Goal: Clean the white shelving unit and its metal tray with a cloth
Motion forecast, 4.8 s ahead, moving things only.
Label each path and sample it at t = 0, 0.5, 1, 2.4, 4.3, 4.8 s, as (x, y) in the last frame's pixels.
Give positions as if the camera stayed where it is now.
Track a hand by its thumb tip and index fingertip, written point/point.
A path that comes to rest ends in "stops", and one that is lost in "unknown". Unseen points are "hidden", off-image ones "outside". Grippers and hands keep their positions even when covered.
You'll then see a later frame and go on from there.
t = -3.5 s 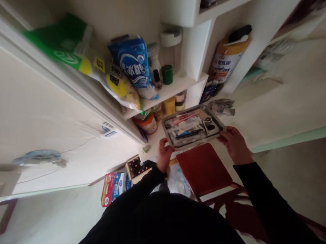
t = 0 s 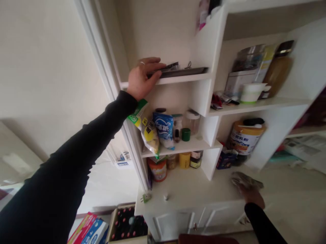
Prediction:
metal tray with small items: (179, 73) (174, 74) hidden (172, 76) stops
grey cleaning cloth: hidden (228, 108) (195, 96) (141, 93) (211, 91) (190, 135)
left hand: (162, 76)/(166, 68) (153, 81)/(161, 74) unknown

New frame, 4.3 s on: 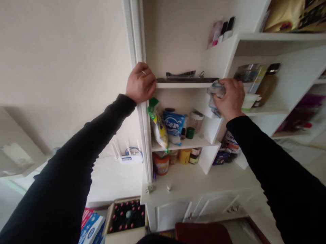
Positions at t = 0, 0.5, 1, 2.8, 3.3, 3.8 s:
grey cleaning cloth: (215, 95) (196, 135) (175, 178) (151, 152) stops
green and white food bag: (158, 127) (158, 127) (158, 127) hidden hidden (161, 22)
left hand: (157, 83)/(157, 85) (200, 182)/(209, 166) (175, 186)/(172, 171) (148, 154)/(150, 150) stops

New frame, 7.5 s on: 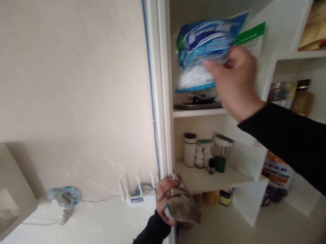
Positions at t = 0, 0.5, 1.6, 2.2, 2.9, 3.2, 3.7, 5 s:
grey cleaning cloth: (183, 206) (184, 207) (182, 205) (183, 205) (196, 202) (243, 218) (197, 195) (198, 194)
green and white food bag: (252, 42) (252, 42) (225, 60) (194, 64) (237, 59) stops
blue rock sugar bag: (206, 53) (182, 72) (188, 82) stops
left hand: (180, 216)/(178, 200) (181, 206)/(176, 201) (179, 209)/(176, 202) (178, 217)/(178, 201) (198, 221)/(196, 191) outside/(244, 228) (183, 220)/(188, 218) (183, 176)/(186, 180)
right hand: (194, 65)/(197, 64) (170, 88)/(176, 88) (223, 82)/(242, 65) (210, 86)/(204, 83) outside/(201, 193) (241, 234)/(227, 209) (201, 196)/(196, 188) (203, 192)/(199, 189)

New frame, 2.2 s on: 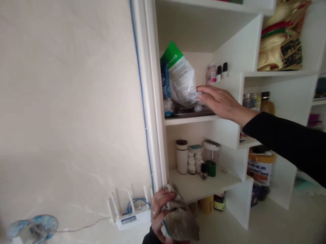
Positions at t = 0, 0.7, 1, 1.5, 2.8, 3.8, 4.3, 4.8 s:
grey cleaning cloth: (180, 218) (193, 212) (238, 223) (193, 204) (193, 203) (192, 202) stops
green and white food bag: (181, 78) (217, 77) stops
left hand: (176, 233)/(174, 214) (196, 235)/(192, 200) outside/(240, 233) (181, 236)/(186, 233) (177, 185)/(180, 189) (180, 107)/(183, 108) unknown
right hand: (196, 97)/(191, 94) outside/(197, 201) (238, 241)/(223, 215) (196, 206)/(191, 197) (198, 200)/(195, 198) (197, 200)/(193, 196) stops

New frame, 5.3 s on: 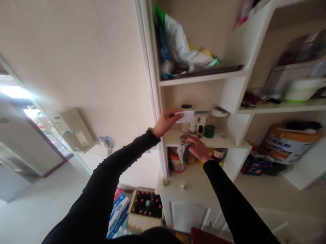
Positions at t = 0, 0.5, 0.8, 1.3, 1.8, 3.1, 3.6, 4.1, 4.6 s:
grey cleaning cloth: (183, 148) (181, 148) (181, 148) (182, 147) (186, 146) (177, 139) (179, 155) (183, 202) (179, 227)
small white bottle with blue label: (183, 186) (183, 186) (183, 186) (183, 186) hidden (161, 144) (154, 153) (176, 175) (182, 205)
small white paper card: (185, 117) (222, 49) hidden hidden hidden hidden hidden hidden hidden
left hand: (182, 114)/(184, 115) (212, 44)/(221, 40) unknown
right hand: (187, 148)/(185, 145) (187, 147)/(184, 145) (187, 147)/(183, 144) (187, 147)/(184, 144) (189, 147)/(187, 145) (175, 135)/(174, 133) (181, 160)/(178, 158) (177, 179)/(175, 176) (177, 206)/(178, 205)

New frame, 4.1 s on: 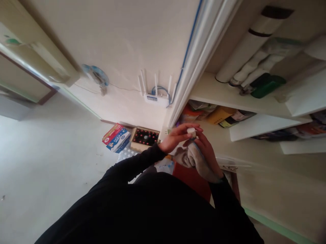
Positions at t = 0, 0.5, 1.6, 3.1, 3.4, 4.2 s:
grey cleaning cloth: (194, 158) (183, 171) (186, 169) (188, 165) (189, 164) (198, 167)
small white bottle with blue label: (192, 133) (187, 156) (188, 149) (190, 148) (190, 145) (208, 146)
left hand: (195, 133)/(199, 127) (188, 152)/(180, 153) (189, 146)/(181, 147) (189, 147)/(184, 143) (189, 149)/(190, 140) (209, 144)/(205, 140)
right hand: (193, 138)/(187, 132) (184, 158)/(183, 155) (185, 152)/(187, 147) (187, 150)/(189, 145) (189, 147)/(189, 145) (209, 144)/(199, 147)

